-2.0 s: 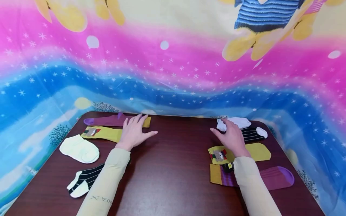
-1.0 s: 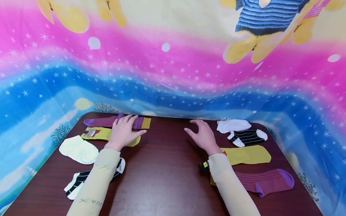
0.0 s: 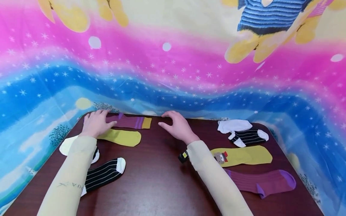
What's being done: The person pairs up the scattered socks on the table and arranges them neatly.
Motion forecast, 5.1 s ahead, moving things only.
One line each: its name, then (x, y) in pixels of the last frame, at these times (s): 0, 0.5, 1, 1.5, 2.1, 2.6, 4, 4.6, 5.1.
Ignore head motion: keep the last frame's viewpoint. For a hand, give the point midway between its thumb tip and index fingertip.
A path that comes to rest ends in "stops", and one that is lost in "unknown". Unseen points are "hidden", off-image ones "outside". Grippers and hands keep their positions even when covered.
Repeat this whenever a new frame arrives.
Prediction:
purple sock with mustard cuff: (121, 121) (121, 121) (121, 121) (122, 118) (127, 119) (129, 117) (155, 122) (165, 128) (179, 126)
left hand: (113, 116) (103, 117) (101, 122) (99, 123) (100, 122) (102, 109) (126, 113) (142, 123) (160, 126)
right hand: (161, 120) (152, 119) (147, 124) (144, 128) (151, 130) (153, 124) (177, 104) (182, 100) (184, 100)

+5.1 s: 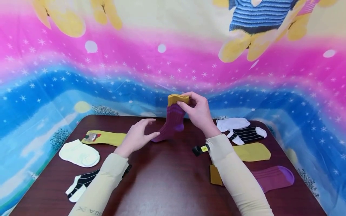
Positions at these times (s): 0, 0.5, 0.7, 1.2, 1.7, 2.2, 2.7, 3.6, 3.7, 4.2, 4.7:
purple sock with mustard cuff: (173, 124) (173, 125) (174, 127) (169, 135) (174, 138) (177, 142) (177, 140) (173, 140) (173, 140) (176, 135) (178, 133)
left hand: (159, 126) (166, 123) (168, 119) (166, 117) (170, 120) (172, 124) (169, 122) (167, 121) (166, 121) (159, 119) (156, 121)
right hand: (180, 100) (179, 102) (177, 105) (177, 111) (178, 114) (175, 130) (174, 142) (180, 140) (181, 139) (188, 133) (195, 129)

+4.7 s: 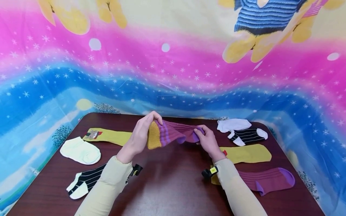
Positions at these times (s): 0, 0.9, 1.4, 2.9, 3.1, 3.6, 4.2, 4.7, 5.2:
purple sock with mustard cuff: (180, 133) (180, 140) (180, 136) (180, 130) (180, 128) stops
left hand: (159, 120) (156, 127) (152, 128) (148, 120) (148, 117) (146, 119) (146, 120) (149, 121) (152, 122)
right hand: (196, 129) (210, 125) (214, 125) (213, 123) (213, 123) (209, 124) stops

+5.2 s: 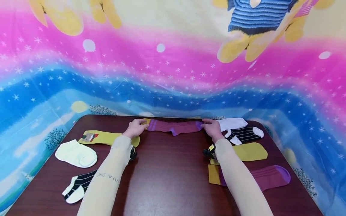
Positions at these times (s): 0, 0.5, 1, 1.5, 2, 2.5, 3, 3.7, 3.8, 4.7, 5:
left hand: (149, 123) (151, 127) (152, 126) (155, 122) (164, 120) (178, 124) (191, 133) (210, 156) (213, 159) (218, 185) (216, 186)

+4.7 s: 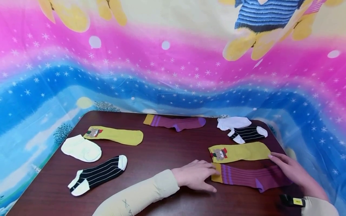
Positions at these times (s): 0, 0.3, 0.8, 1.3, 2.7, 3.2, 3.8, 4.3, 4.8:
purple sock with mustard cuff: (253, 178) (253, 178) (251, 179) (250, 179) (250, 180) (242, 170) (230, 154) (220, 149) (214, 143)
left hand: (221, 183) (218, 184) (218, 177) (216, 174) (213, 177) (207, 161) (191, 143) (182, 136) (173, 132)
right hand: (274, 154) (273, 162) (271, 166) (272, 166) (279, 172) (273, 164) (267, 158) (262, 148) (255, 139)

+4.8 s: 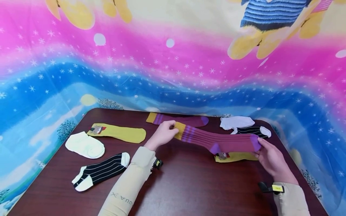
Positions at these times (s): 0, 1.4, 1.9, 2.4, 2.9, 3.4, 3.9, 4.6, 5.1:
purple sock with mustard cuff: (217, 142) (194, 125) (186, 120) (182, 119) (181, 122) stops
left hand: (176, 130) (160, 112) (154, 109) (151, 108) (152, 112) (151, 114) (152, 117) (155, 118) (159, 121)
right hand: (258, 139) (232, 122) (221, 115) (216, 115) (213, 118) (210, 118) (208, 117) (206, 119) (202, 121)

